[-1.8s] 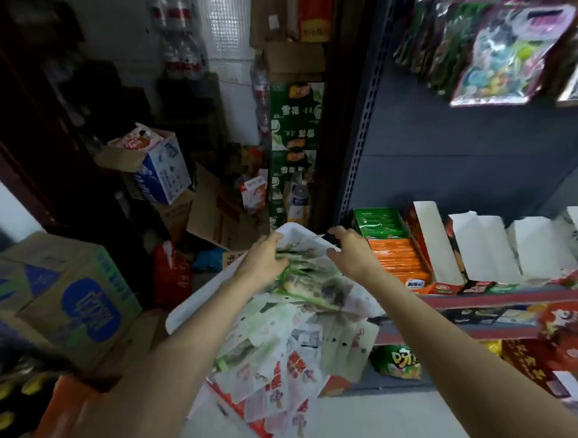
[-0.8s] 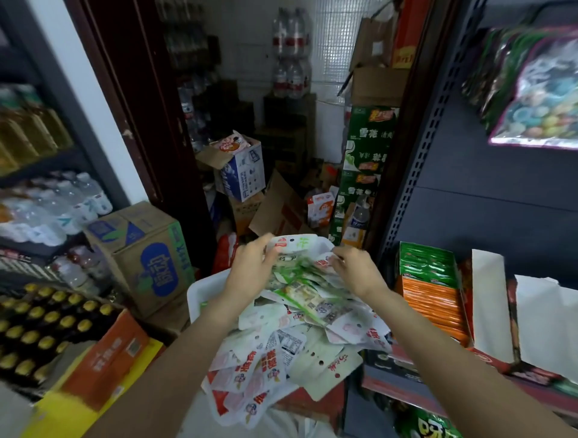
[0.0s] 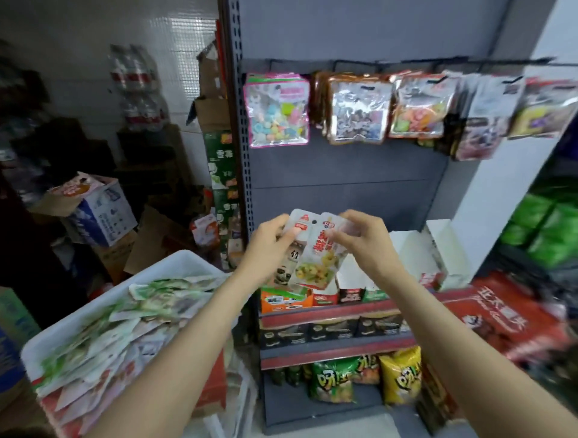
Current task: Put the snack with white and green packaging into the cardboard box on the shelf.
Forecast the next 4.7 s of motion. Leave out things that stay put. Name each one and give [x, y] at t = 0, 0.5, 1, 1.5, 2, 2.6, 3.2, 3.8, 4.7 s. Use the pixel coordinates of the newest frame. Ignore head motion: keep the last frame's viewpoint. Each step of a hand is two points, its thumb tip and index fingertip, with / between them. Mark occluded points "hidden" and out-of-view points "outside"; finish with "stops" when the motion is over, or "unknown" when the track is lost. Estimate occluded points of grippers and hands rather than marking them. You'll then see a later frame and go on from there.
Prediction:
green and white panda snack packet: [293, 248] [469, 251] [492, 230] [467, 241] [470, 241] [464, 267] [469, 264] stops
red and white snack packet: [323, 253] [429, 253] [432, 236] [429, 250] [424, 250] [430, 277] [437, 270] hidden hidden
left hand: [299, 227]/[302, 231] [443, 236]/[440, 231] [443, 224]/[442, 223] [438, 239]/[436, 241] [437, 240]/[435, 240] [442, 269]/[446, 268] [458, 263]/[451, 255] [378, 236]/[373, 234] [186, 309]/[169, 291]
right hand: [325, 231]/[331, 230] [471, 245]/[470, 243] [507, 222]/[515, 221] [482, 232]/[480, 228] [485, 232]/[482, 227] [481, 264]/[480, 261] [483, 257]/[472, 252] [402, 229]/[389, 227] [215, 291]/[201, 276]

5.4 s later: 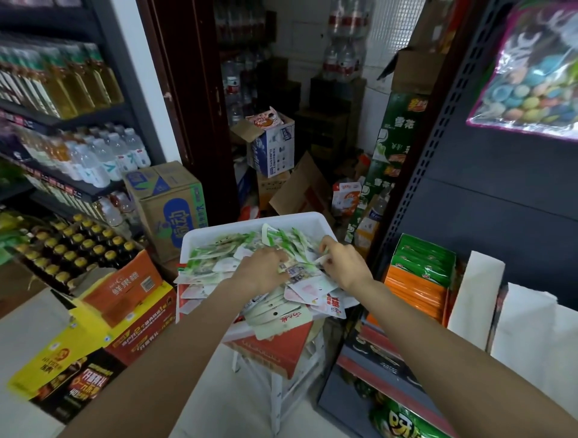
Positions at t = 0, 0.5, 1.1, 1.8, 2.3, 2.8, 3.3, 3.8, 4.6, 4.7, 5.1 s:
pair of green and white panda snack packets: [300, 260] [352, 249] outside outside outside outside outside outside stops
left hand: [289, 271]/[286, 255] [341, 252]/[337, 217] outside outside outside outside outside outside [308, 273]/[294, 245] [308, 287]/[294, 246] [287, 278]/[289, 250]
right hand: [330, 259]/[323, 252] [371, 236]/[373, 237] outside outside outside outside outside outside [326, 263]/[332, 238] [311, 267]/[322, 235] [308, 268]/[304, 261]

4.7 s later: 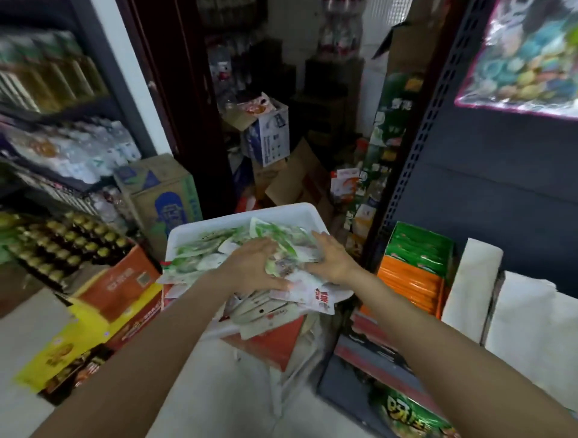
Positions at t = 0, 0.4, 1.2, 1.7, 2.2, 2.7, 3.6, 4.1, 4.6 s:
bunch of green and white panda snack packets: [284, 240] [284, 240] [284, 235] [307, 217] [476, 260] outside outside outside outside
left hand: [294, 283]/[281, 240] [274, 274]/[277, 244] [273, 221]/[268, 211] [305, 215]/[299, 204] [479, 240]/[472, 235] outside outside outside outside
right hand: [298, 261]/[310, 227] [296, 262]/[293, 255] [295, 223]/[293, 219] [332, 203]/[329, 212] [501, 261]/[494, 259] outside outside outside outside

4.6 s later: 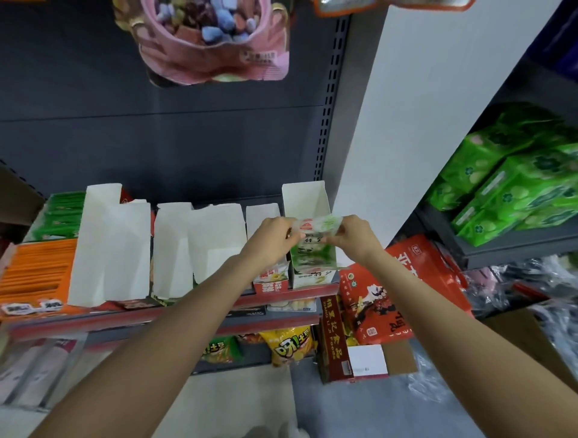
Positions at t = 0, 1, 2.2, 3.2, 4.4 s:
red and white snack packet: hidden hidden outside outside [244, 231]
left hand: [303, 232]/[305, 227] [289, 223]/[295, 224] outside outside [231, 233]/[229, 220]
right hand: [323, 238]/[328, 239] [320, 228]/[308, 225] outside outside [251, 206]/[248, 208]

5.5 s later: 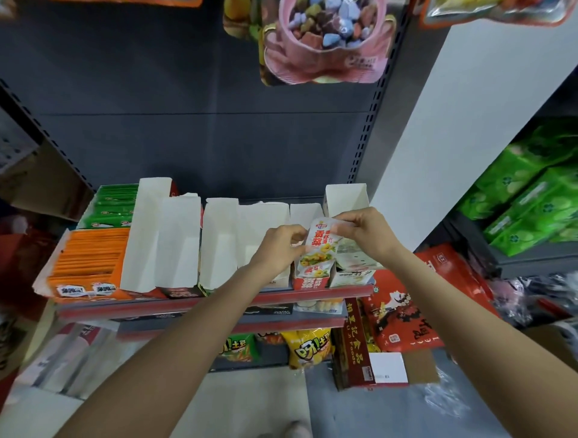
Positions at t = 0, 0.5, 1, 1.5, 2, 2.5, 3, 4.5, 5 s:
red and white snack packet: [321, 246] [312, 265] [314, 272] [315, 267] hidden hidden hidden hidden [315, 269]
red and white snack packet: hidden hidden hidden hidden hidden hidden outside outside [248, 185]
green and white panda snack packet: hidden hidden hidden hidden hidden hidden hidden outside [305, 196]
left hand: [311, 245]/[308, 234] [303, 256]/[301, 252] [302, 259]/[304, 250] [307, 260]/[309, 253] [182, 208]/[190, 203] outside outside outside [250, 168]/[245, 176]
right hand: [331, 226]/[326, 231] [314, 256]/[308, 256] [315, 260]/[314, 262] [322, 248]/[325, 259] [229, 206]/[218, 201] outside outside [6, 188]/[23, 179] [330, 181]/[326, 187]

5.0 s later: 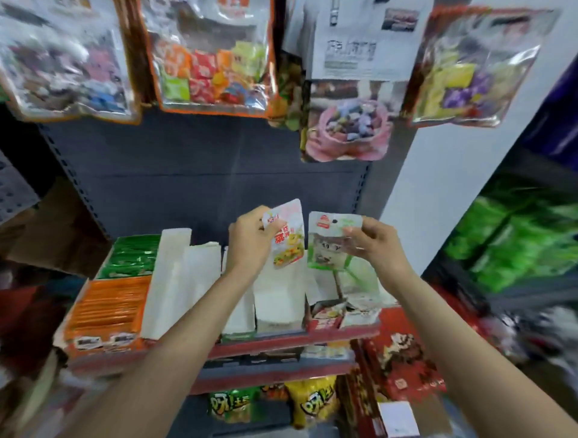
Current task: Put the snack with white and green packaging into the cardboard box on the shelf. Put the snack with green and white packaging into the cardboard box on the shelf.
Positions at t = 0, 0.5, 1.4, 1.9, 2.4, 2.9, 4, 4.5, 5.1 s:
red and white snack packet: [285, 234] [334, 246] [336, 263] [336, 307] [324, 307] hidden hidden hidden hidden
green and white panda snack packet: [331, 241] [375, 251] [367, 281] [364, 287] [360, 280] hidden hidden hidden hidden
red and white snack packet: hidden hidden hidden hidden hidden hidden outside outside [81, 267]
dark green snack packet with white top: outside outside outside outside outside outside outside outside [164, 237]
left hand: [280, 219]/[275, 226] [322, 233]/[320, 238] [326, 251]/[328, 252] [337, 294]/[329, 307] [253, 268]/[260, 264] outside outside outside [61, 224]/[77, 222]
right hand: [346, 228]/[341, 234] [384, 237]/[377, 232] [376, 269]/[370, 269] [369, 290]/[375, 299] [277, 255]/[271, 256] outside outside outside [147, 239]/[146, 231]

